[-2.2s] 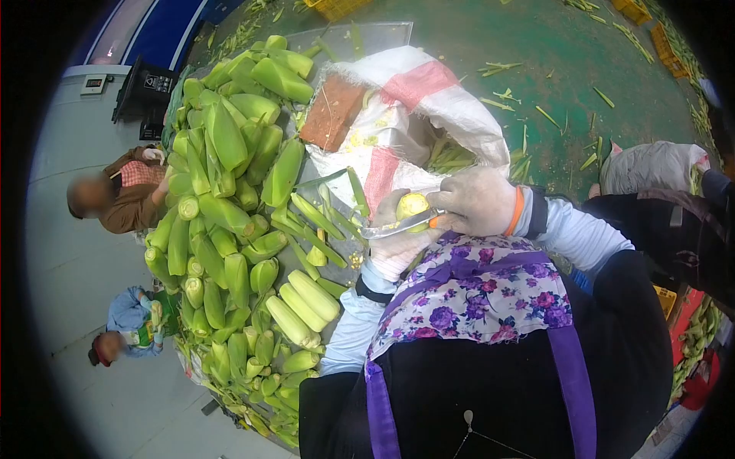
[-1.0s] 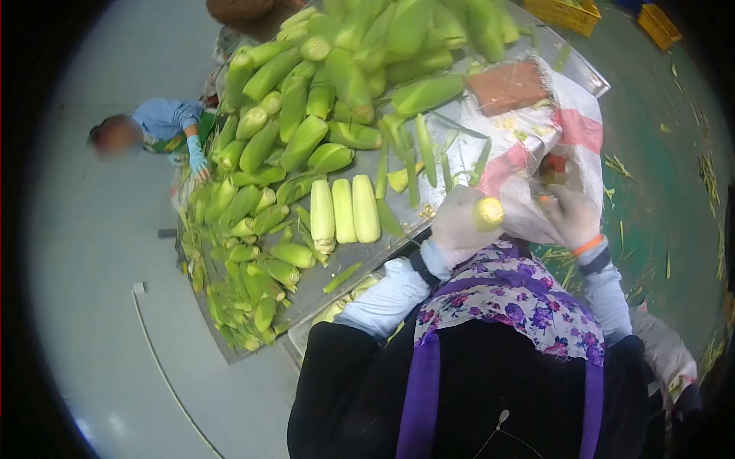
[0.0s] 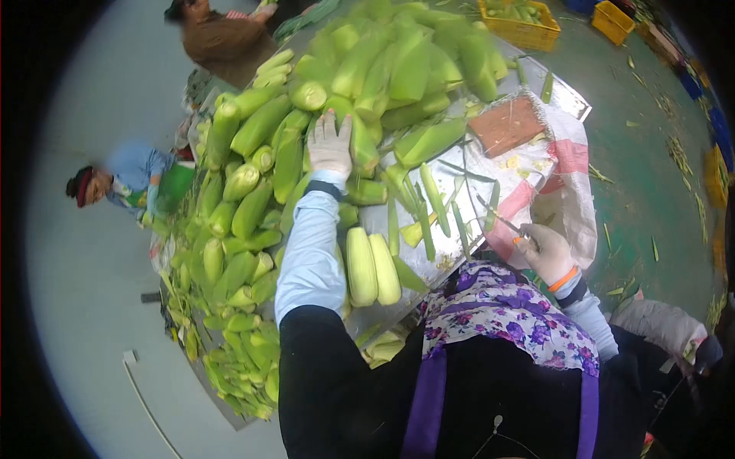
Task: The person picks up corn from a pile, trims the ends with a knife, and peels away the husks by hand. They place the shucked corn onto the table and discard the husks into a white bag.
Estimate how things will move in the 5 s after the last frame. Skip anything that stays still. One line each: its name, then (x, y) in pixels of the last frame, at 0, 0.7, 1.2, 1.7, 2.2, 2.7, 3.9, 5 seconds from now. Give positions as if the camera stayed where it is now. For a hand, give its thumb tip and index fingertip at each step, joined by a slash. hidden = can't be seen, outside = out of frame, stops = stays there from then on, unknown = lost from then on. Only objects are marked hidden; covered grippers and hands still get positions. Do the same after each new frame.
small knife: (503, 221) (547, 223) (558, 236) (561, 238) (556, 201) (552, 236) hidden (567, 190)
ear of corn: (357, 140) (442, 167) (543, 211) (537, 221) (502, 248) (519, 239) (516, 209) (535, 232)
left hand: (341, 139)/(346, 115) (421, 174)/(422, 140) (544, 187)/(559, 194) (538, 200)/(552, 201) (489, 247)/(532, 247) (543, 258)/(537, 224) (513, 196)/(503, 181) (547, 246)/(541, 198)
right hand: (520, 242)/(524, 229) (543, 231)/(544, 216) (573, 259)/(582, 228) (577, 257)/(579, 232) (578, 209)/(586, 191) (548, 251)/(547, 236) (597, 207)/(588, 197) (560, 217)/(555, 207)

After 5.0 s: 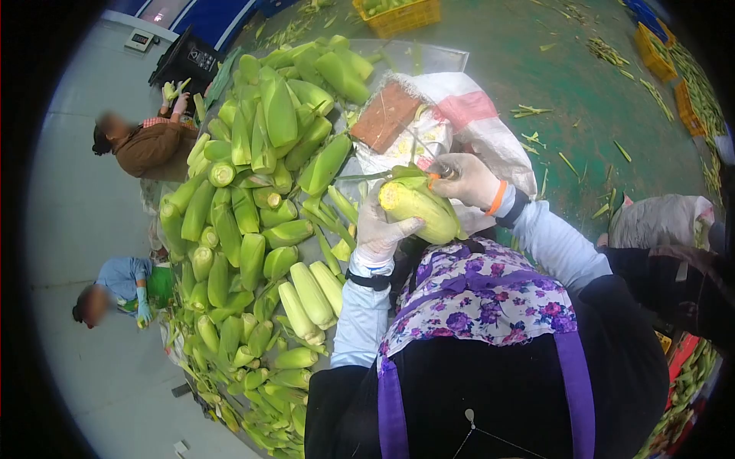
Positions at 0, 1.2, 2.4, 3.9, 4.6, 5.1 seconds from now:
small knife: (430, 155) (440, 128) (435, 142) (429, 130) (440, 177) (387, 206)
ear of corn: (420, 211) (384, 187) (370, 211) (398, 204) hidden hidden
left hand: (422, 223)/(401, 178) (370, 172)/(359, 165) (337, 201)/(352, 182) (400, 203)/(383, 184) (299, 312)/(273, 307) (325, 180)/(304, 161)
right hand: (429, 186)/(428, 178) (437, 153)/(428, 151) (437, 174)/(427, 178) (432, 168)/(424, 169) (468, 188)/(456, 171) (402, 226)/(399, 202)

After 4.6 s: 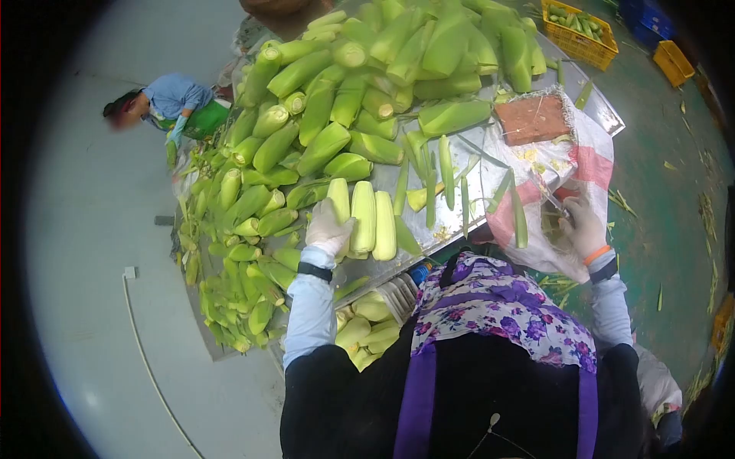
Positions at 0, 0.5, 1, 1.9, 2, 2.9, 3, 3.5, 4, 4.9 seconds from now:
small knife: (551, 197) (505, 188) (496, 167) (565, 163) (564, 162) (541, 194) (543, 194) (560, 174) (566, 203) (560, 173)
ear of corn: (455, 116) (460, 112) (471, 130) (526, 200) (518, 202) (508, 208) (510, 207) (521, 208) (533, 207) (532, 227)
left hand: (353, 221)/(328, 201) (452, 127)/(445, 98) (462, 108)/(477, 112) (524, 174)/(539, 185) (515, 182)/(532, 195) (523, 233)/(526, 198) (526, 236)/(529, 202) (537, 234)/(536, 197) (556, 226)/(550, 197) (534, 258)/(545, 224)
right hand: (565, 222)/(566, 203) (507, 213)/(516, 193) (512, 194)/(518, 167) (581, 192)/(580, 167) (583, 191)/(582, 165) (530, 225)/(537, 202) (531, 225)/(537, 203) (548, 217)/(548, 202) (554, 229)/(558, 215) (549, 213)/(543, 192)

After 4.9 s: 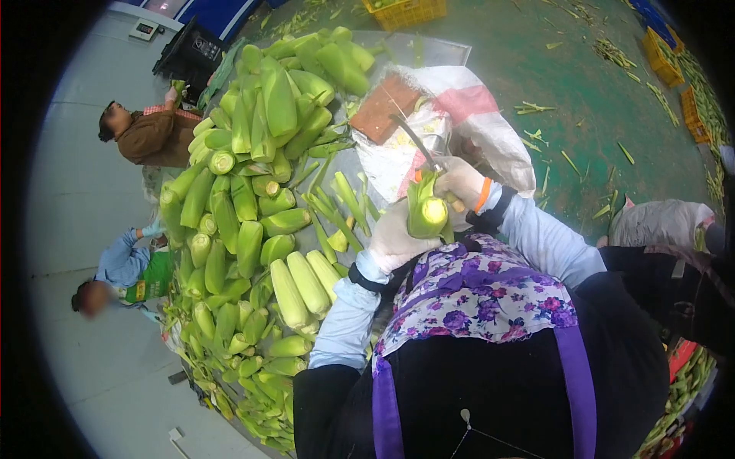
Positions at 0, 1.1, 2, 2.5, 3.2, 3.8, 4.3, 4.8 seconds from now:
small knife: (420, 147) (446, 120) (423, 142) (428, 136) (442, 140) (452, 143) (429, 187) (437, 191)
ear of corn: (430, 212) (397, 174) (411, 177) (406, 178) (379, 173) (404, 189) (436, 207) (445, 211)
left hand: (442, 243)/(434, 203) (405, 167)/(399, 159) (416, 174)/(401, 152) (426, 191)/(403, 156) (333, 176)/(345, 168) (402, 185)/(389, 159) (436, 202)/(438, 181) (461, 206)/(460, 187)
right hand: (434, 190)/(418, 175) (440, 166)/(428, 154) (426, 173)/(423, 158) (432, 172)/(429, 153) (495, 124)/(484, 124) (477, 160)/(476, 149) (464, 191)/(470, 180) (468, 200)/(476, 190)

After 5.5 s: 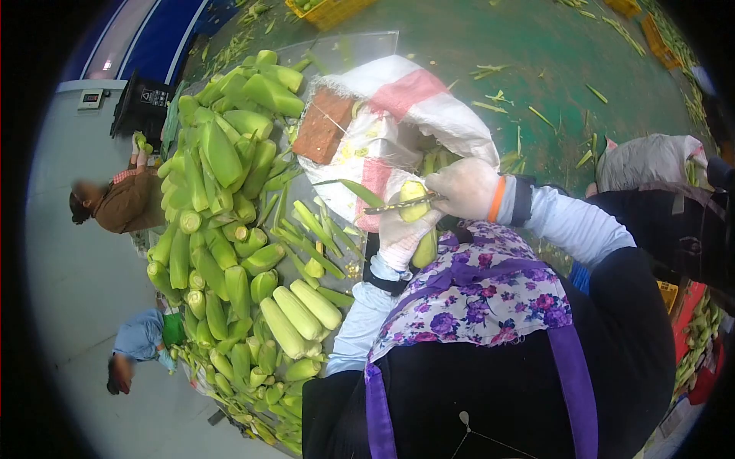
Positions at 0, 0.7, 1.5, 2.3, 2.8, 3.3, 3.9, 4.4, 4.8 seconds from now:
small knife: (402, 205) (389, 212) (373, 220) (374, 243) (394, 220) (394, 219) (426, 198) (377, 223) (415, 196)
ear of corn: (418, 221) (403, 214) (377, 248) (382, 255) (394, 242) (398, 238) (394, 232) (388, 216) (379, 217)
left hand: (443, 210)/(435, 195) (421, 205)/(402, 182) (386, 251)/(383, 215) (396, 261)/(392, 218) (405, 245)/(396, 208) (422, 232)/(416, 205) (417, 227)/(394, 203) (419, 216)/(400, 203) (400, 216)/(374, 206)
right hand: (437, 202)/(442, 190) (483, 164)/(485, 154) (414, 219)/(405, 202) (416, 238)/(401, 219) (439, 219)/(428, 201) (432, 219)/(423, 201) (460, 198)/(456, 184) (415, 226)/(410, 205) (439, 201)/(438, 185)

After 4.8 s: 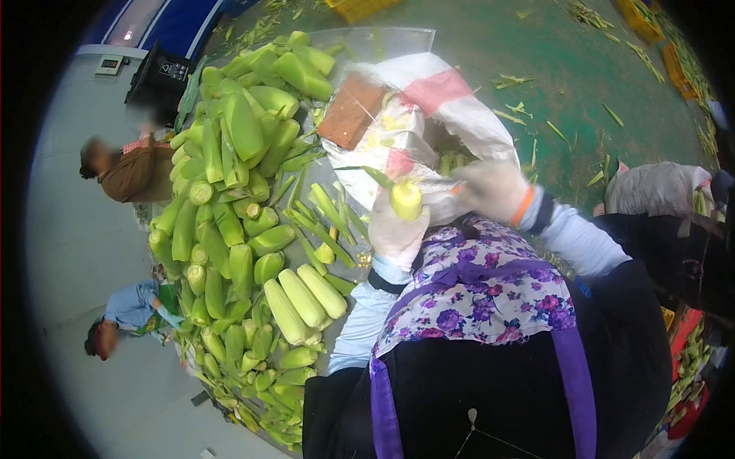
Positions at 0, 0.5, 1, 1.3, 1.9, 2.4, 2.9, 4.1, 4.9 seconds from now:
small knife: (442, 187) (440, 149) (431, 170) (418, 189) (449, 179) (536, 188) (441, 148) (462, 181) (490, 104)
ear of corn: (405, 203) (392, 209) (235, 304) (275, 314) hidden hidden hidden hidden hidden
ear of corn: (279, 147) (279, 147) (279, 147) (279, 147) (279, 147) (279, 147) (279, 147) (278, 147) (377, 86)
white woven sack with pink stripes: (430, 129) (430, 129) (430, 129) (430, 129) (430, 129) (423, 145) stops
left hand: (426, 205)/(401, 192) (411, 203)/(384, 193) (251, 300)/(229, 296) (280, 308)/(271, 317) (257, 220)/(242, 205) (287, 162)/(265, 147) (413, 167)/(406, 134) (313, 95)/(313, 101) (387, 92)/(356, 53)
right hand: (465, 194)/(465, 179) (472, 163)/(476, 152) (452, 186)/(448, 165) (429, 199)/(425, 179) (464, 218)/(474, 198) (532, 206)/(545, 187) (479, 166)/(470, 152) (458, 193)/(464, 171) (478, 139)/(468, 140)

